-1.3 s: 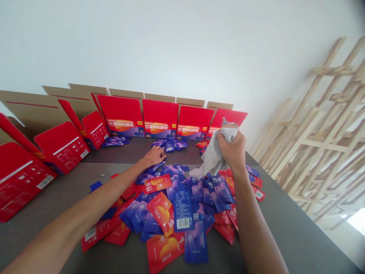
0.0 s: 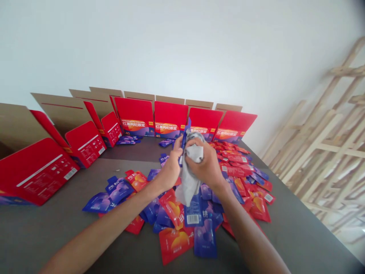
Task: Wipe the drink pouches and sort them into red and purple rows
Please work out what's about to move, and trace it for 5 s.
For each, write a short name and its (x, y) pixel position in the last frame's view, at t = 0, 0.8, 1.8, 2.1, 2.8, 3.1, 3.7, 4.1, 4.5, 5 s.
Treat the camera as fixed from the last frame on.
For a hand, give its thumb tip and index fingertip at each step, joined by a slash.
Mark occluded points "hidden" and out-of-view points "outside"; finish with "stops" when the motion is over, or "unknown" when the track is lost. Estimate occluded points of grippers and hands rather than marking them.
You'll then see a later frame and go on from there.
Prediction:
light grey cloth: (190, 174) (196, 175) (235, 156) (236, 156) (227, 156) (206, 163) (192, 175) (205, 160) (196, 172) (191, 179)
purple drink pouch: (186, 139) (189, 145) (199, 162) (206, 164) (206, 164) hidden hidden hidden hidden hidden
purple drink pouch: hidden hidden hidden hidden (175, 144) (183, 151) (187, 145) (186, 156) (182, 157) (179, 153)
left hand: (186, 151)/(195, 141) (187, 149)/(189, 146) (203, 159)/(201, 160) unknown
right hand: (189, 156)/(187, 151) (192, 155)/(188, 151) (244, 134)/(245, 132) (245, 134)/(246, 132) (231, 136)/(231, 134) (205, 145)/(204, 142) (187, 158)/(185, 154) (209, 142)/(210, 140) (191, 156)/(188, 152) (182, 166)/(179, 161)

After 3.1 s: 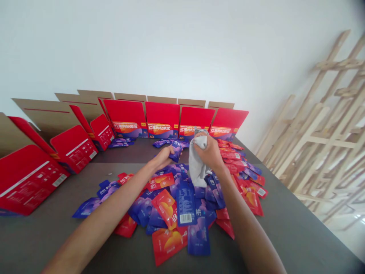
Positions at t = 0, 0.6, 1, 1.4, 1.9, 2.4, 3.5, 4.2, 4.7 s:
light grey cloth: (197, 162) (185, 175) (197, 159) (188, 172) (184, 179) (189, 168) (230, 147) (228, 148) (224, 149)
purple drink pouch: (176, 151) (179, 145) (178, 156) (175, 157) (172, 154) (181, 155) (199, 163) stops
left hand: (180, 145)/(181, 147) (179, 142)/(185, 147) (183, 145)/(182, 150) (178, 149)/(178, 148) (174, 142)/(178, 144) (182, 146)/(189, 148) (199, 150)/(200, 151) (178, 152)/(178, 147) (176, 153)/(175, 149)
right hand: (196, 144)/(195, 141) (179, 158)/(177, 154) (200, 141)/(201, 139) (183, 155)/(180, 152) (175, 166)/(172, 161) (188, 149)/(186, 144) (242, 128)/(243, 126) (237, 129)/(238, 128) (234, 130)/(235, 128)

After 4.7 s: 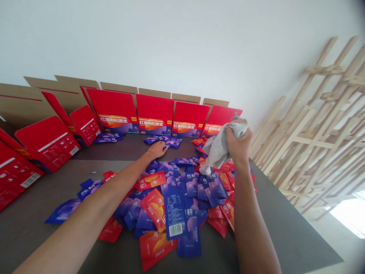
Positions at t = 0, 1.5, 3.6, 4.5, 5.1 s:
light grey cloth: (218, 147) (184, 160) (181, 167) (194, 158) (196, 158)
purple drink pouch: (164, 145) (174, 148) (164, 168) hidden hidden
left hand: (168, 150)/(167, 146) (169, 147)/(176, 143) (164, 158)/(168, 154) (120, 152)/(118, 146) (111, 149)/(108, 145)
right hand: (229, 128)/(230, 126) (182, 144)/(182, 140) (177, 151)/(175, 146) (195, 141)/(195, 138) (198, 140)/(198, 138)

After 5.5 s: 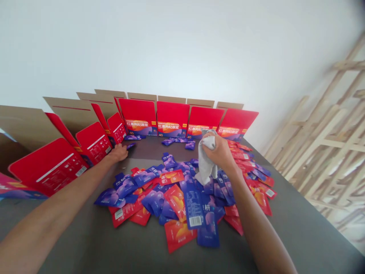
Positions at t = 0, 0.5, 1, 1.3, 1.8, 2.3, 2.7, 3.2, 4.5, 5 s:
light grey cloth: (206, 161) (173, 178) (171, 189) (180, 177) (176, 193) (179, 192) (188, 173) (198, 166) (199, 164) (172, 190)
purple drink pouch: (129, 147) (157, 165) (163, 173) (167, 178) (161, 170) (162, 178) (134, 164) (127, 169) stops
purple drink pouch: (135, 137) (135, 137) (135, 137) (135, 137) (135, 137) (135, 137) (135, 137) (135, 137) (131, 140) (163, 155)
left hand: (134, 148)/(131, 144) (150, 157)/(163, 161) unknown
right hand: (205, 146)/(203, 142) (170, 169)/(165, 165) (166, 175)/(161, 171) (179, 160)/(177, 157) (168, 178)/(163, 174) (170, 174)/(165, 171) (185, 156)/(183, 153) (198, 148)/(196, 145) (197, 150)/(195, 146) (165, 177)/(160, 172)

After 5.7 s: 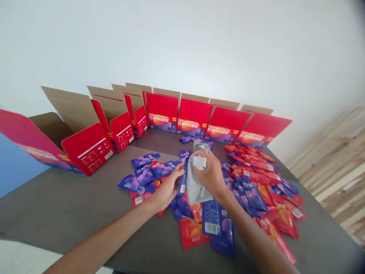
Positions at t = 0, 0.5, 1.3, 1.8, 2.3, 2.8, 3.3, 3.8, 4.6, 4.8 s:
light grey cloth: (197, 179) (198, 185) (202, 176) (223, 163) (238, 158) (241, 158) (218, 165) (208, 174) (229, 161) (217, 170)
purple drink pouch: (184, 176) (180, 171) (167, 159) (156, 158) hidden hidden hidden hidden hidden hidden
purple drink pouch: hidden hidden hidden (186, 139) (186, 139) (183, 141) (198, 144) (207, 138) (208, 154) (207, 149)
left hand: (186, 172)/(189, 165) (182, 163)/(182, 164) (167, 149)/(169, 150) (163, 152)/(161, 152) (183, 147)/(183, 142) (185, 142)/(183, 139) (190, 143)/(195, 138) (201, 144)/(204, 136) (212, 156)/(213, 156) (207, 148)/(208, 148)
right hand: (195, 164)/(193, 160) (192, 170)/(189, 167) (201, 161)/(197, 158) (226, 148)/(225, 142) (244, 142)/(243, 138) (248, 140)/(247, 137) (217, 151)/(215, 147) (206, 160)/(203, 157) (233, 143)/(233, 140) (214, 152)/(213, 149)

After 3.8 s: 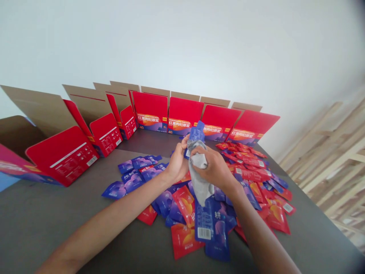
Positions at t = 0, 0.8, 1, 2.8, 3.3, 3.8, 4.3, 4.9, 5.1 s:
light grey cloth: (200, 177) (221, 162) (209, 171) (243, 160) (245, 160) (215, 161) (195, 177) (218, 151) (220, 154)
purple drink pouch: (195, 139) (198, 156) (197, 150) hidden hidden hidden hidden hidden hidden
purple drink pouch: (200, 145) (200, 145) (200, 145) (200, 145) (204, 147) (202, 149) (193, 143) (211, 168) (206, 163)
left hand: (191, 146)/(194, 136) (203, 157)/(204, 157) (198, 149)/(200, 149) (184, 150)/(182, 145) (208, 145)/(205, 142) (198, 145)/(203, 139) (187, 145)/(193, 137) (220, 167)/(216, 161) (213, 162)/(210, 158)
right hand: (197, 162)/(193, 159) (223, 143)/(223, 140) (205, 153)/(204, 150) (251, 136)/(252, 135) (251, 138)/(251, 136) (215, 145)/(215, 142) (190, 162)/(190, 158) (217, 143)/(219, 140) (221, 141)/(222, 141)

